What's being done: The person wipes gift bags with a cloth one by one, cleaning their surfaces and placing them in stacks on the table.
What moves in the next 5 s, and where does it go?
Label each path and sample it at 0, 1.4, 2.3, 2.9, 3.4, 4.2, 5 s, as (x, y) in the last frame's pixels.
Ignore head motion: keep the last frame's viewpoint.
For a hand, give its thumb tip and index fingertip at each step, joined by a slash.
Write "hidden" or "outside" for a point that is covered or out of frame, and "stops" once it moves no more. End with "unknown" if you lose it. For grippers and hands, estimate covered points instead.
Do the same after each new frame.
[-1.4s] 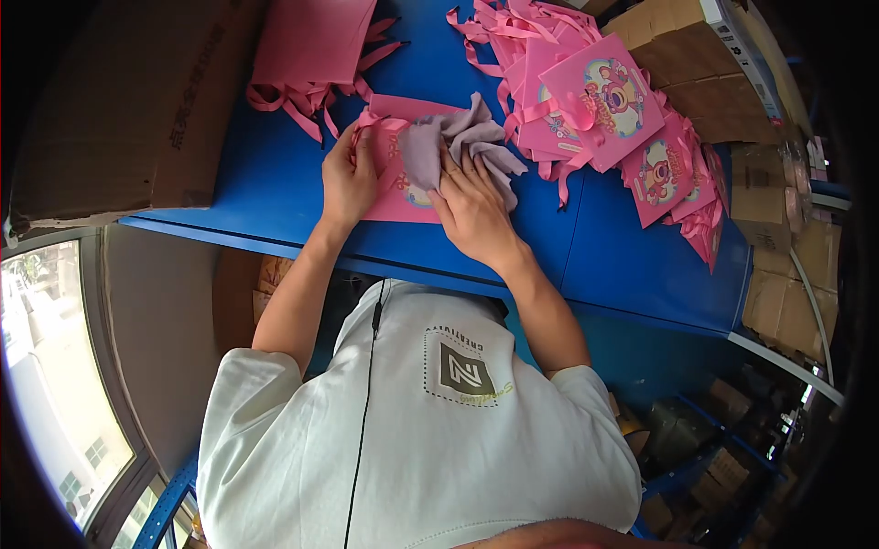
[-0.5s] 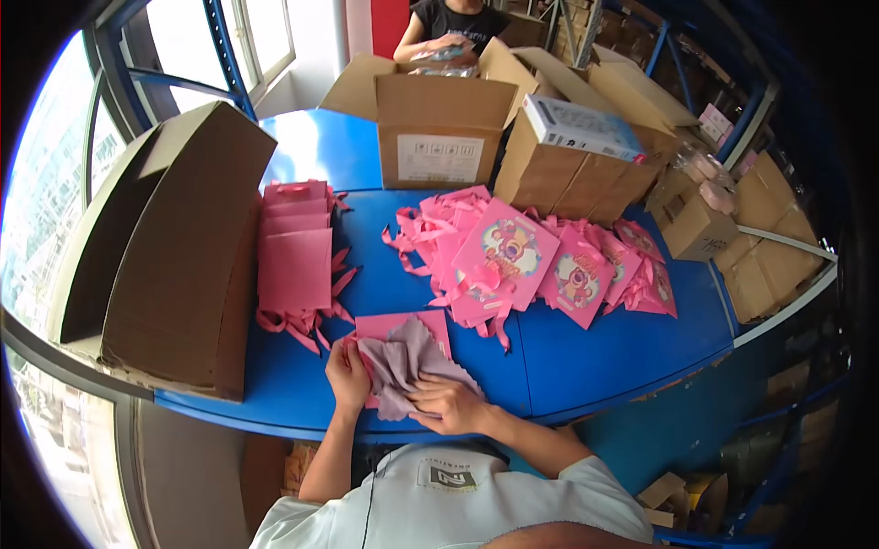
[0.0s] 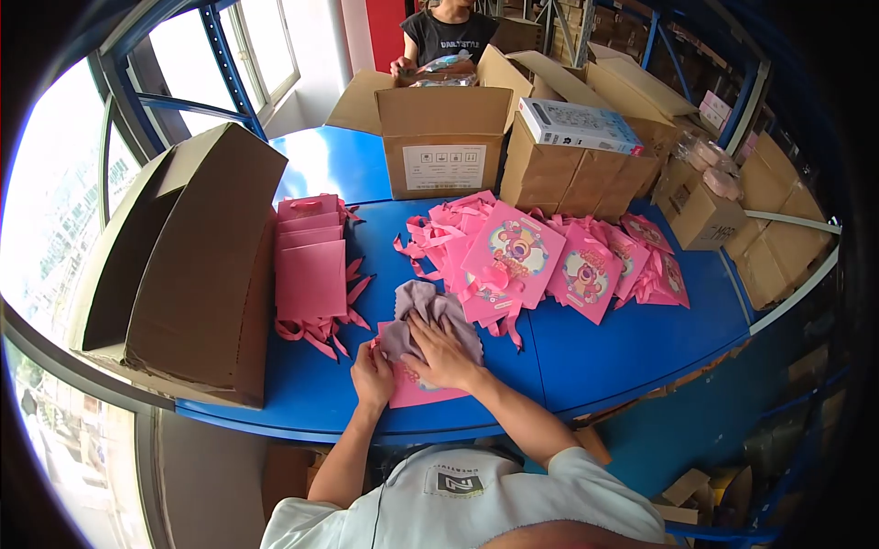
lavender cleaning cloth: (429, 323) hidden (427, 339) (387, 319) (410, 340) (415, 324) (421, 363)
pink bear gift bag: (423, 365) (427, 341) (414, 355) (417, 360) (429, 374) (408, 371) (424, 354)
left hand: (377, 351)/(379, 346) (352, 349)/(363, 334) (377, 345)/(383, 343) (360, 344)/(384, 350) (371, 342)/(393, 359) (380, 348)/(388, 342) (377, 342)/(381, 335)
right hand: (407, 356)/(408, 321) (445, 362)/(447, 343) (404, 383)/(401, 353) (370, 359)/(364, 324) (403, 378)/(397, 368) (425, 345)/(422, 316) (440, 410)/(421, 396)

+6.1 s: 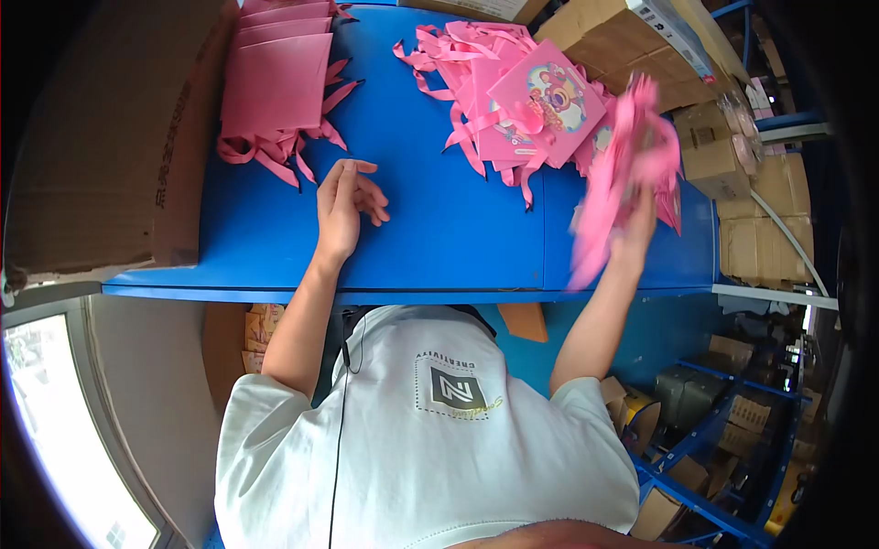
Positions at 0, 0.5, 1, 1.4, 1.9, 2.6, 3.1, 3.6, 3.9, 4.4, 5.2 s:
lavender cleaning cloth: hidden (590, 205) (660, 167) (623, 171) (537, 201) (402, 183) (390, 123) (405, 107) (355, 148) (356, 205) (405, 181)
pink bear gift bag: (614, 178) (587, 134) (577, 122) stops
pink bear gift bag: (275, 85) (275, 85) (275, 85) (275, 85) (270, 98) (400, 164) (405, 172) (410, 178) (417, 176) (406, 170) (414, 178)
left hand: (348, 164)/(379, 169) (358, 165)/(380, 171) (368, 161)/(383, 166) (362, 143)/(336, 139) (311, 121)/(292, 91) (347, 199)/(358, 189) (366, 200)/(372, 192) (371, 202)/(376, 192) (369, 207)/(374, 197) (335, 191)/(364, 184) (385, 209)/(386, 196)
right hand: (638, 199)/(630, 189) (637, 169)/(626, 157) (635, 135)/(651, 138) (609, 168)/(632, 161) (504, 208)/(516, 195) (405, 239)/(403, 212) (382, 172)/(387, 155) (390, 148)/(396, 134) (380, 193)/(375, 182) (398, 230)/(398, 231) (427, 187)/(428, 161)

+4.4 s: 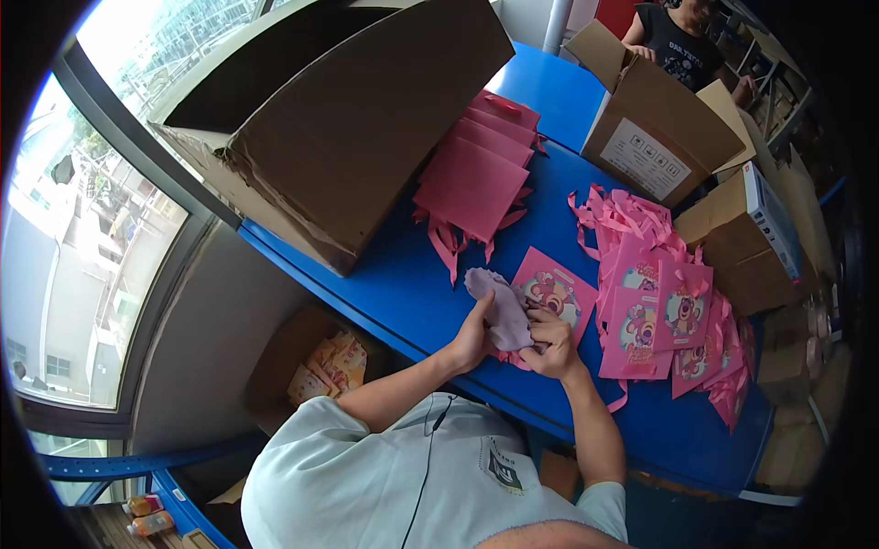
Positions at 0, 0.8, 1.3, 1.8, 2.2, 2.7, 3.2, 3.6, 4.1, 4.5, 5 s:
lavender cleaning cloth: (503, 310) (542, 310) (539, 274) (559, 285) (542, 320) (528, 327) (619, 319) (595, 301) (497, 245) (561, 254) (490, 300)
pink bear gift bag: (547, 302) (548, 310) (539, 304) (537, 314) (545, 310) (525, 310) (541, 297) (518, 301) (515, 295) (519, 297) (522, 297)
left hand: (491, 291)/(512, 297) (520, 323)/(523, 314) (508, 317)/(514, 307) (505, 309)/(511, 303) (508, 308)/(514, 299) (482, 287)/(490, 277) (492, 305)/(498, 289) (487, 305)/(494, 285) (482, 316)/(486, 288) (482, 318)/(485, 289) (475, 317)/(483, 293)
right hand: (523, 344)/(523, 345) (556, 322)/(565, 303) (538, 289)/(549, 262) (557, 308)/(573, 287) (534, 353)/(546, 329) (545, 365)/(540, 341) (596, 316)/(609, 298) (579, 321)/(590, 283) (498, 272)/(492, 237) (544, 277)/(558, 249) (483, 336)/(478, 303)

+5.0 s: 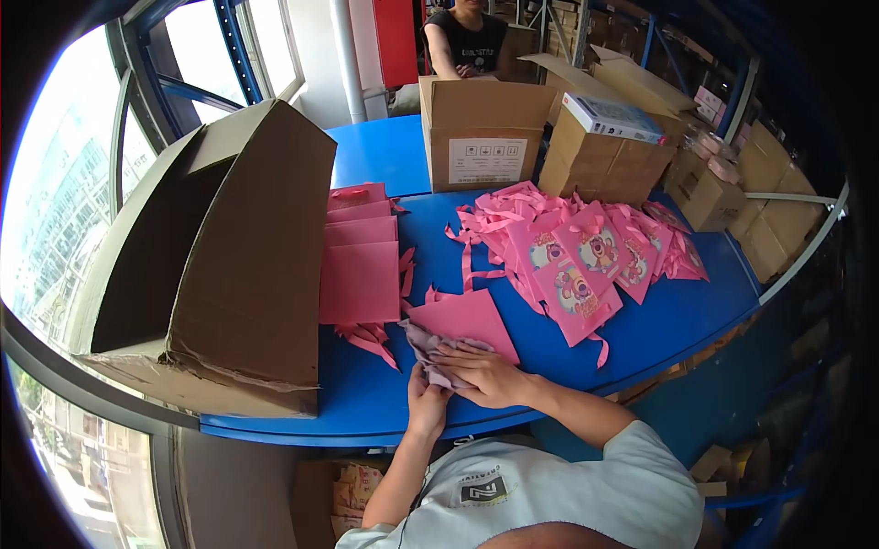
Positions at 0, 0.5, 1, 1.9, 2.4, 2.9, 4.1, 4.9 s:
lavender cleaning cloth: (442, 353) (458, 355) (535, 330) (610, 293) (610, 293) (623, 275) (498, 329) (535, 277)
pink bear gift bag: (464, 334) (473, 338) (507, 349) (601, 265) (620, 306) stops
pink bear gift bag: (360, 283) (360, 283) (360, 283) (360, 283) (362, 282) (411, 288) (486, 333) (483, 335)
left hand: (441, 374)/(433, 353) (430, 355)/(450, 341) (461, 370)/(477, 359) (435, 333)/(413, 332) (388, 312)/(372, 299) (392, 343)/(389, 333) (448, 362)/(452, 356) (410, 360)/(415, 343)
right hand: (458, 383)/(435, 362) (463, 392)/(450, 358) (542, 346)/(540, 328) (613, 288)/(608, 290) (613, 285)/(609, 289) (627, 272)/(622, 274) (512, 381)/(509, 341) (525, 305)/(530, 310)

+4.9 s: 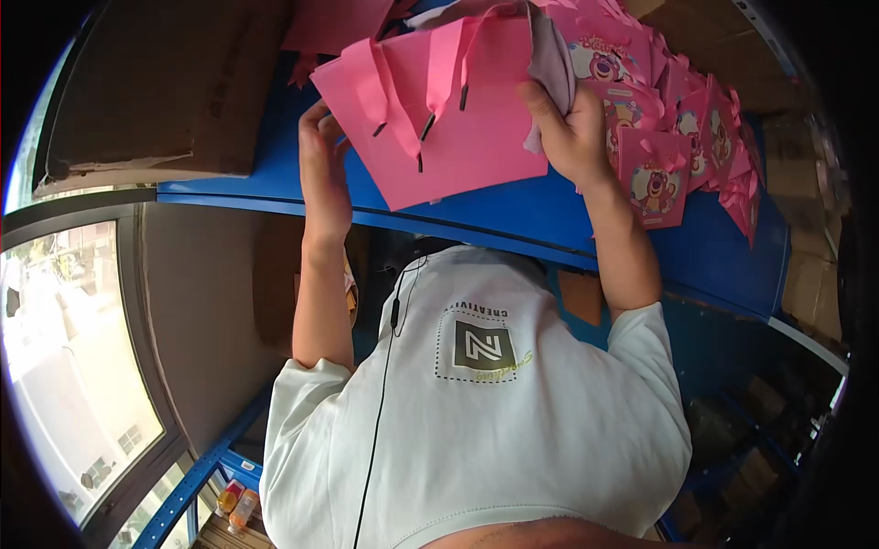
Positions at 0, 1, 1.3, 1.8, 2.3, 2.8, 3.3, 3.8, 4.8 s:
lavender cleaning cloth: (547, 62) (475, 83) (478, 64) (395, 69) (471, 118) (686, 162) (569, 166) (574, 171) (486, 127)
pink bear gift bag: (439, 113) (448, 127) (438, 124) (453, 109) (440, 102) (685, 79) (672, 83) stops
pink bear gift bag: (336, 23) (336, 23) (336, 23) (336, 23) (336, 23) (336, 23) (336, 23) (338, 7) (506, 126)
left hand: (317, 123)/(345, 102) (397, 112)/(400, 110) (396, 102)/(404, 96) (355, 80)/(392, 68) (383, 81)/(401, 71) (424, 99)/(448, 77) (384, 58)/(332, 32) (364, 37)/(332, 21) (450, 138)/(449, 115)
right hand: (512, 92)/(522, 106) (467, 126)/(478, 106) (469, 97)/(488, 55) (386, 116)/(375, 71) (477, 148)/(467, 118) (708, 155)/(691, 166) (572, 193)/(578, 175) (575, 194)/(582, 171) (486, 171)/(499, 125)

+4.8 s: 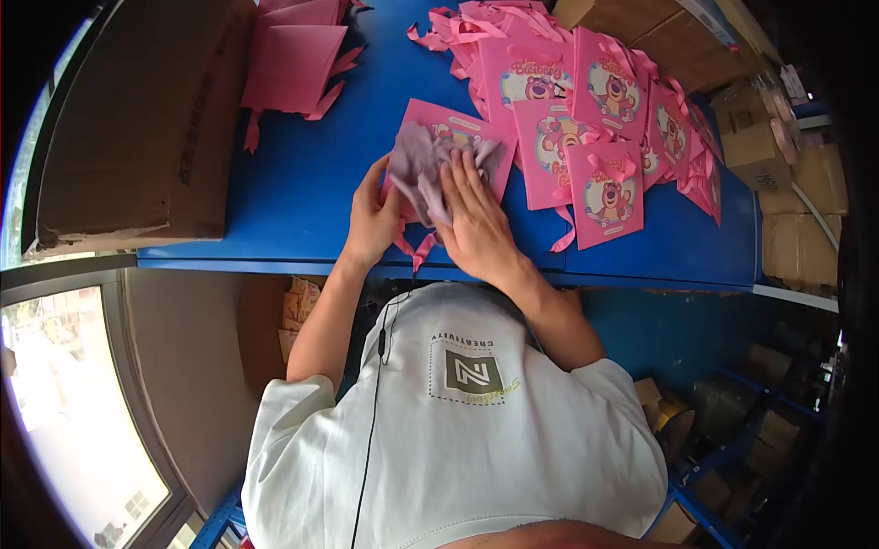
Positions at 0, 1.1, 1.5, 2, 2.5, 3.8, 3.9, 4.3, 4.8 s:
lavender cleaning cloth: (433, 167) (347, 139) (396, 169) (441, 137) (506, 146) (425, 197) (426, 195) (431, 213) (647, 174)
pink bear gift bag: (453, 162) (400, 157) (389, 151) (397, 148) (395, 177) (408, 172) (410, 175) (414, 193) (548, 120)
left hand: (401, 183)/(398, 161) (336, 161)/(349, 152) (339, 160)/(356, 157) (386, 181)/(376, 161) (329, 182)/(345, 153) (372, 215)/(345, 169) (369, 205)/(346, 168) (353, 184)/(337, 168) (344, 159)/(349, 141)
right hand: (438, 209)/(445, 163) (363, 169)/(348, 140) (412, 203)/(397, 174) (461, 158)/(458, 130) (511, 165)/(505, 133) (417, 263)/(401, 210) (410, 270)/(403, 204) (414, 280)/(408, 226) (628, 174)/(641, 147)

